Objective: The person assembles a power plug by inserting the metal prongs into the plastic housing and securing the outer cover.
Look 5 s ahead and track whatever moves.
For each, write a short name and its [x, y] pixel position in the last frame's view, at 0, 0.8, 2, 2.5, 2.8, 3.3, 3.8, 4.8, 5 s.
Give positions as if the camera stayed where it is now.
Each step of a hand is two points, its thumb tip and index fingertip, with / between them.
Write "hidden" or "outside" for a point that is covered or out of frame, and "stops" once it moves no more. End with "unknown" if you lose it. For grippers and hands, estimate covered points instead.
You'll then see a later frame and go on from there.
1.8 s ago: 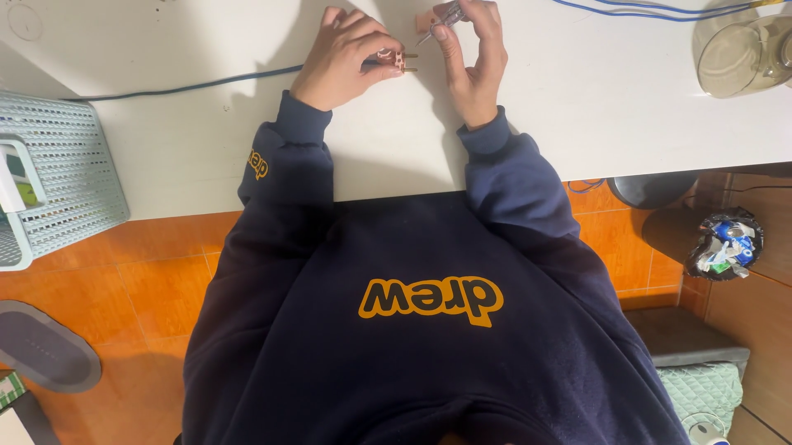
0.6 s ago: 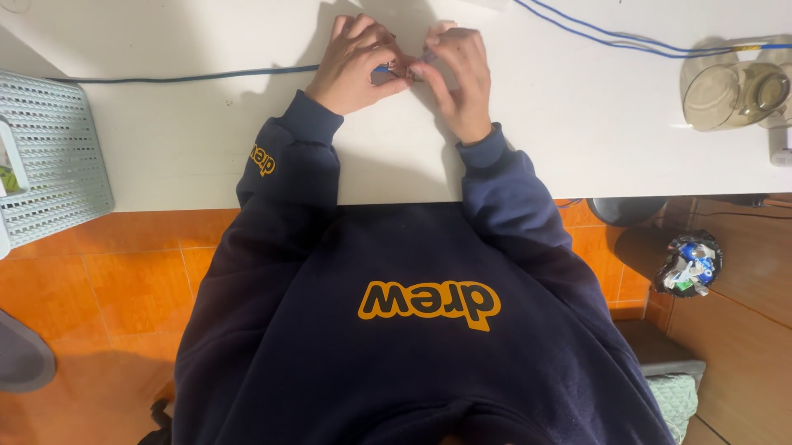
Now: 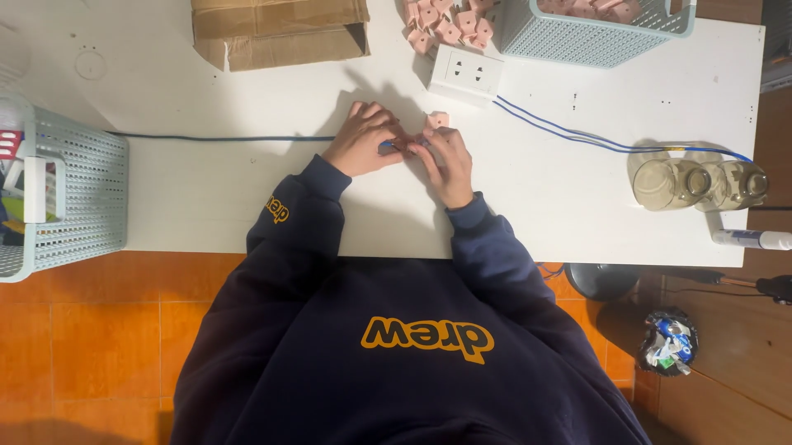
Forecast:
pink two-prong plug with blue cord: [402, 145] [402, 146] [404, 147] [403, 146] [402, 144] [403, 143] [399, 142] [404, 137] [401, 126]
pink plug cover: [437, 120] [437, 120] [437, 120] [437, 120] [437, 120] [422, 126] [400, 141] [405, 136] [401, 125]
small clear-handled screwdriver: [421, 141] [421, 143] [421, 142] [426, 138] [459, 122] [443, 133] [425, 145] [428, 144] [425, 137]
left hand: [408, 154]/[392, 147] [407, 154]/[394, 146] [408, 155]/[395, 145] [408, 159]/[399, 143] [389, 122]/[389, 110] [391, 150]/[391, 134] [393, 151]/[391, 137] [406, 138]/[404, 121] [401, 134]/[410, 115]
right hand: [417, 149]/[425, 129] [420, 145]/[423, 127] [418, 146]/[419, 127] [437, 142]/[438, 124] [451, 128]/[457, 102] [420, 136]/[427, 123] [396, 155]/[399, 136] [405, 143]/[410, 127] [405, 142]/[410, 122]

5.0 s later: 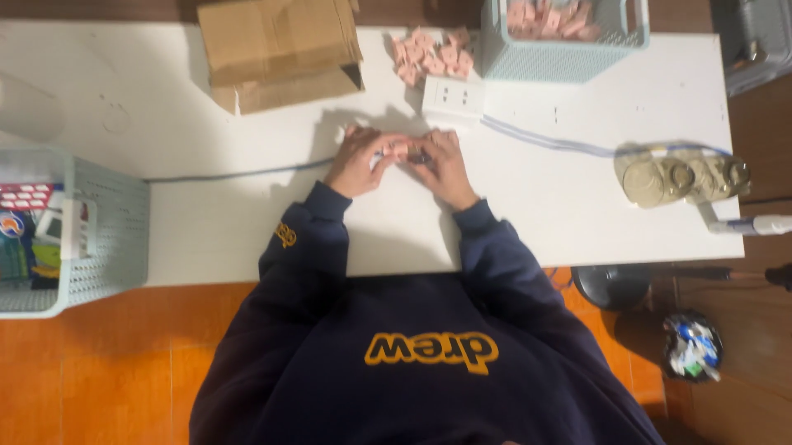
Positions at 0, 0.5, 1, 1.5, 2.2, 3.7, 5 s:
pink two-prong plug with blue cord: [400, 150] [383, 130] [372, 120] [380, 122] [394, 140] [378, 125] [393, 128]
pink plug cover: [400, 148] [383, 131] [372, 120] [380, 122] [394, 139] [378, 125] [393, 128]
small clear-handled screwdriver: [422, 158] [421, 151] [419, 150] [410, 153] [419, 142] [423, 143] [417, 140]
left hand: [400, 157]/[407, 139] [374, 134]/[379, 124] [363, 123]/[361, 109] [374, 126]/[374, 117] [390, 145]/[394, 133] [383, 133]/[378, 114] [395, 138]/[389, 126]
right hand: [404, 164]/[407, 146] [416, 152]/[409, 140] [401, 151]/[389, 143] [396, 158]/[398, 153] [393, 145]/[400, 130] [401, 143]/[405, 130] [400, 140]/[402, 137]

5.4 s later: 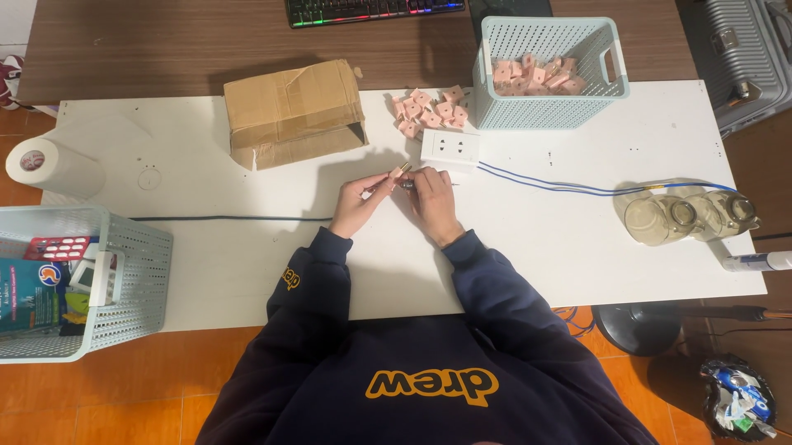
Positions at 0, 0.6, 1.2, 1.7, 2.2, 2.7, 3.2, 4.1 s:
pink two-prong plug with blue cord: [396, 174] [396, 175] [394, 179] [371, 160] [366, 156] stops
pink plug cover: [396, 174] [396, 175] [394, 179] [371, 160] [366, 156] [364, 153] [370, 156] [370, 154]
small clear-handled screwdriver: [417, 184] [418, 186] [421, 175] [443, 170] [415, 171] [409, 173] stops
left hand: [398, 183]/[397, 173] [392, 180]/[396, 177] [390, 181]/[394, 180] [365, 161]/[372, 162] [357, 153]/[363, 158] [352, 154]/[361, 161] [360, 156]/[370, 156] [364, 160]/[366, 164]
right hand: [404, 183]/[405, 182] [402, 185]/[403, 182] [403, 180]/[413, 171] [436, 168]/[440, 166] [414, 174]/[416, 164] [409, 177]/[409, 171] stops

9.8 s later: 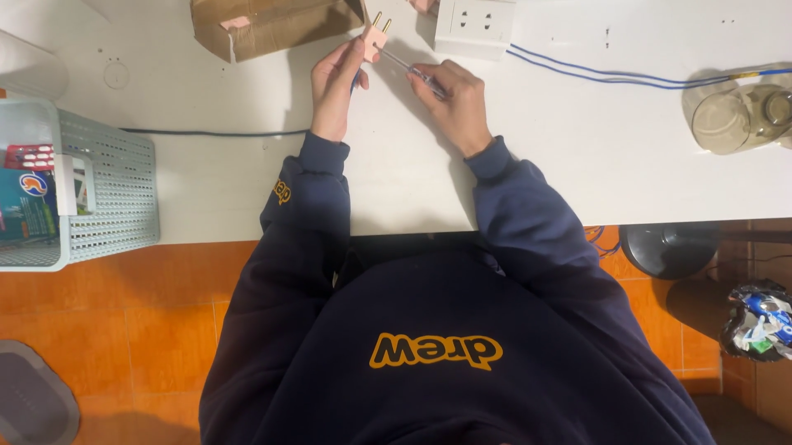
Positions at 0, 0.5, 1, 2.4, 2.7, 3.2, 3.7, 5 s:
pink two-prong plug with blue cord: [374, 43] [373, 41] [373, 47] [374, 46] [381, 62] [380, 79] [398, 93] [406, 93]
pink plug cover: [374, 43] [375, 41] [373, 47] [374, 46] [381, 62] [380, 79] [398, 93] [406, 93]
white socket box with blue wires: [474, 25] [474, 25] [474, 25] [474, 25] [469, 32] [444, 76] [417, 101] [426, 111]
left hand: [359, 42]/[376, 39] [365, 51]/[366, 53] [365, 59]/[364, 59] [363, 59]/[368, 56] [370, 76]/[375, 67] [366, 88]/[373, 88] [373, 90]/[397, 99] [379, 147]/[362, 131]
right hand: [413, 77]/[414, 71] [416, 76]/[417, 69] [416, 73]/[413, 83] [420, 76]/[425, 69] [453, 43]/outside [428, 104]/[437, 48] [407, 126]/[413, 67] [405, 124]/[407, 81]

